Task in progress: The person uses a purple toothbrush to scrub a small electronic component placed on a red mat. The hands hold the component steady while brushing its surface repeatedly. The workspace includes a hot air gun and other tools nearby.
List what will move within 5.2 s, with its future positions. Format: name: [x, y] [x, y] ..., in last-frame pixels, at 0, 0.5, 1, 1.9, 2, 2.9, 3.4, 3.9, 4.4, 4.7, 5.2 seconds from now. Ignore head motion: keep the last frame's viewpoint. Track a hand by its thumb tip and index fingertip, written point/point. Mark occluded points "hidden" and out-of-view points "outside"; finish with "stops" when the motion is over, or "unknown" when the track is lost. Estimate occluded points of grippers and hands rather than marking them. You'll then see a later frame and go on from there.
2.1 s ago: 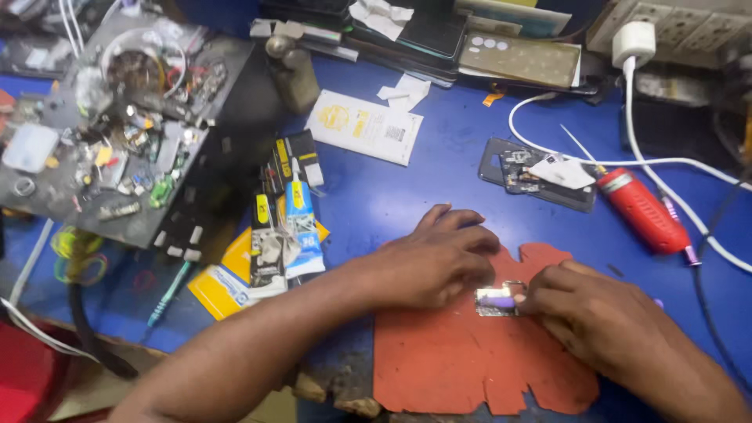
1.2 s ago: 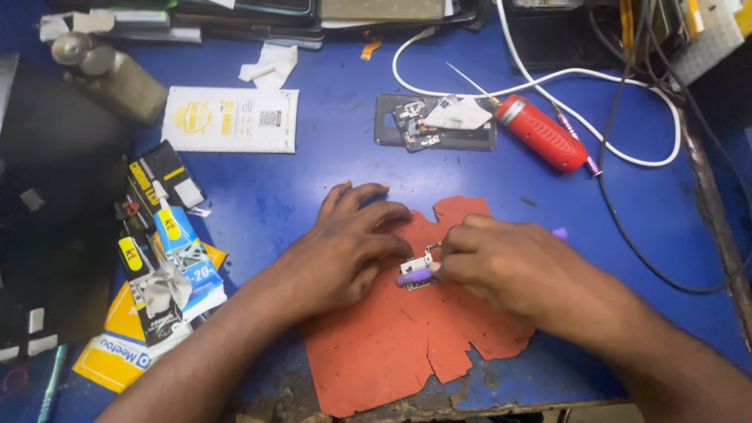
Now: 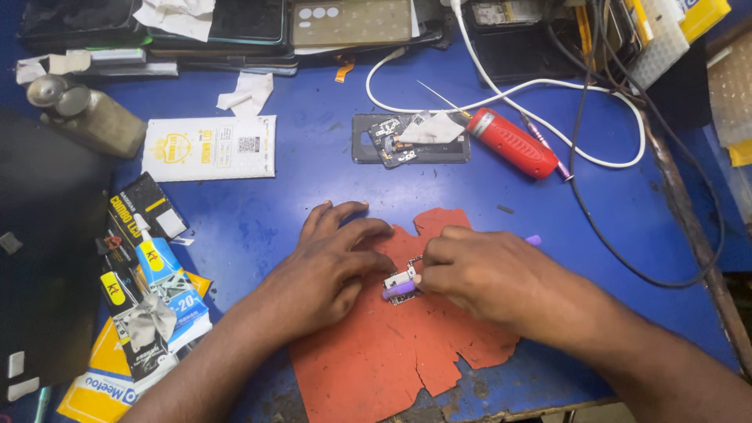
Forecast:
purple toothbrush: [405, 288] [425, 276] [420, 281] [424, 279] [427, 274] [432, 279] [418, 287] [421, 287] [435, 282] [430, 288] [405, 289]
right hand: [461, 294]/[429, 281] [463, 287]/[438, 278] [461, 290]/[434, 279] [465, 294]/[437, 279] [466, 291]/[443, 277] [473, 289]/[452, 283] [463, 293]/[439, 282] [466, 293]/[432, 284] [470, 296]/[445, 287] [478, 299]/[445, 288] [462, 298]/[436, 283]

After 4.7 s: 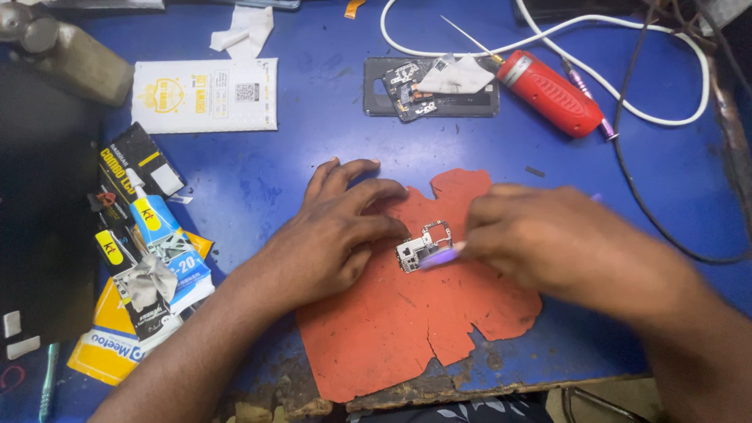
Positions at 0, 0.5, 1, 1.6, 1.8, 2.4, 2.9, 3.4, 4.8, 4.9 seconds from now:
purple toothbrush: [445, 255] [418, 256] [421, 246] [405, 254] [420, 246] [423, 245] [479, 183] [460, 174] [469, 193] [470, 199]
left hand: [361, 248]/[402, 237] [362, 251]/[399, 237] [361, 251]/[398, 237] [363, 249]/[398, 237] [361, 249]/[398, 235] [361, 247]/[398, 233] [364, 246]/[401, 234] [370, 238]/[402, 219] [393, 268]/[406, 233] [395, 269]/[402, 236]
right hand: [497, 270]/[462, 256] [480, 268]/[452, 251] [461, 262]/[440, 250] [461, 261]/[446, 253] [458, 261]/[443, 251] [459, 261]/[438, 246] [514, 195]/[506, 180] [482, 190]/[469, 164] [502, 185]/[492, 176] [500, 185]/[490, 179]

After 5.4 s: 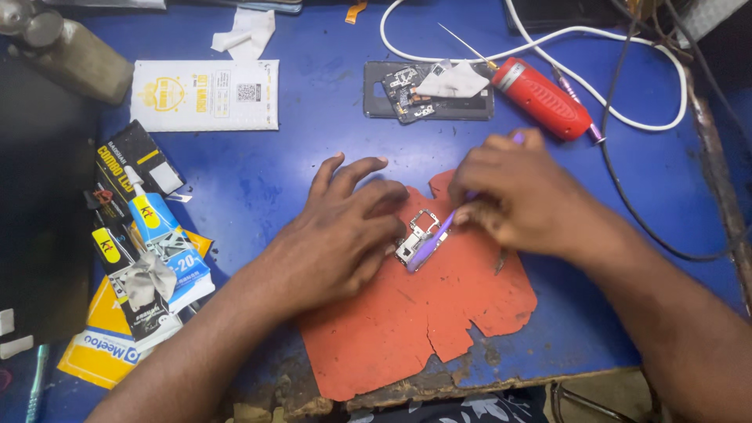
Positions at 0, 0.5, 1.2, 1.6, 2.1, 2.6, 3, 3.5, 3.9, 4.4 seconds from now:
purple toothbrush: [442, 230] [455, 213] [449, 215] [436, 238] [455, 210] [453, 227] [467, 215] [458, 227] [462, 215] [437, 235]
right hand: [461, 222]/[462, 209] [462, 215]/[461, 204] [473, 211]/[466, 201] [477, 210]/[462, 204] [473, 203]/[478, 202] [472, 214]/[478, 208] [481, 209]/[488, 207] [478, 209]/[485, 209] [474, 210]/[480, 202] [467, 212]/[468, 209]

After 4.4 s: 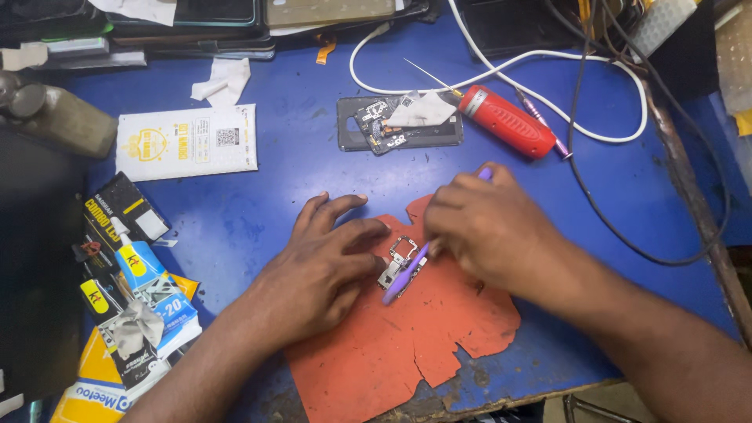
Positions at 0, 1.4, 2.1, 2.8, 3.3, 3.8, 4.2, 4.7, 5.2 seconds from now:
purple toothbrush: [417, 260] [435, 233] [422, 253] [419, 266] [438, 244] [426, 264] [440, 245] [414, 269] [431, 239]
right hand: [445, 235]/[444, 233] [453, 223]/[452, 224] [457, 232]/[451, 228] [457, 239]/[450, 238] [459, 233]/[459, 234] [454, 240]/[454, 235] [460, 238]/[456, 233] [451, 240]/[450, 238] [450, 231]/[452, 230]

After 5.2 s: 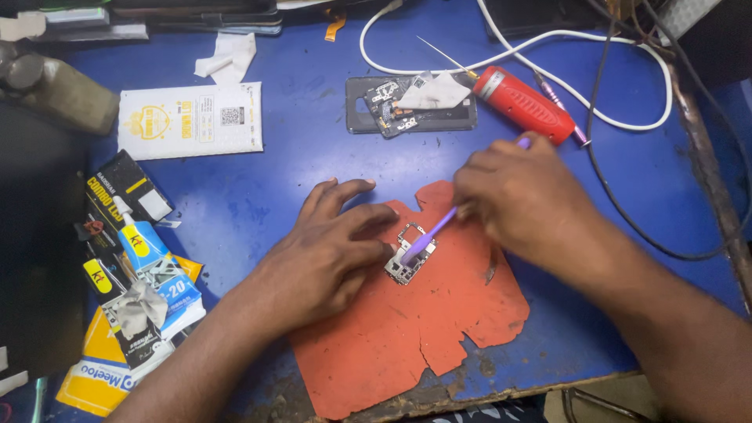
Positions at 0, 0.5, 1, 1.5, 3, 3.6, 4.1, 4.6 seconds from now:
purple toothbrush: [439, 226] [419, 254] [430, 235] [439, 234] [424, 258] [440, 190] [430, 240] [418, 262]
small phone circuit board: [409, 255] [407, 254] [408, 256] [407, 256] [406, 254] [409, 258] [411, 272] [410, 272]
left hand: [357, 276]/[385, 259] [356, 275]/[388, 258] [358, 275]/[384, 260] [355, 275]/[383, 260] [355, 275]/[383, 260] [371, 264]/[392, 240] [363, 269]/[409, 250] [366, 271]/[406, 254]
right hand: [460, 218]/[462, 217] [451, 226]/[445, 223] [459, 219]/[453, 218] [468, 224]/[464, 225] [455, 232]/[452, 230] [470, 192]/[465, 180] [450, 232]/[447, 218] [446, 247]/[434, 234]

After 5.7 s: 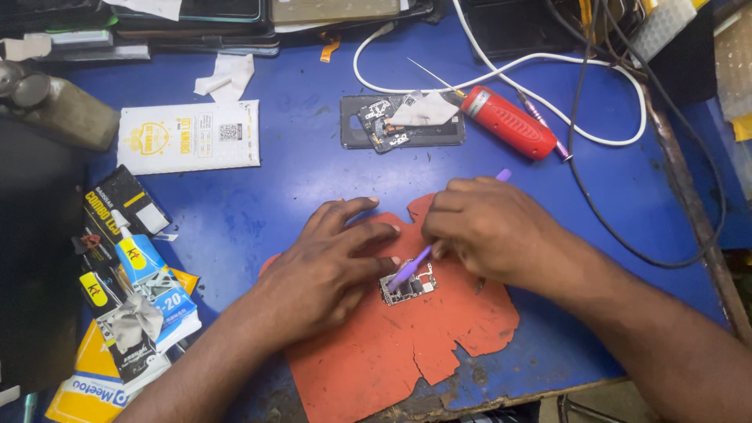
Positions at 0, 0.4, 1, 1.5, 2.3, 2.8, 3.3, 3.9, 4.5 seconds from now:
purple toothbrush: [421, 257] [401, 285] [402, 286] [420, 257] [406, 279] [404, 282] [426, 256] [423, 259] [420, 265]
left hand: [359, 292]/[391, 270] [358, 290]/[392, 268] [359, 292]/[393, 270] [357, 291]/[391, 269] [357, 290]/[393, 268] [357, 291]/[391, 269] [356, 289]/[384, 273] [358, 285]/[379, 275] [351, 288]/[371, 278]

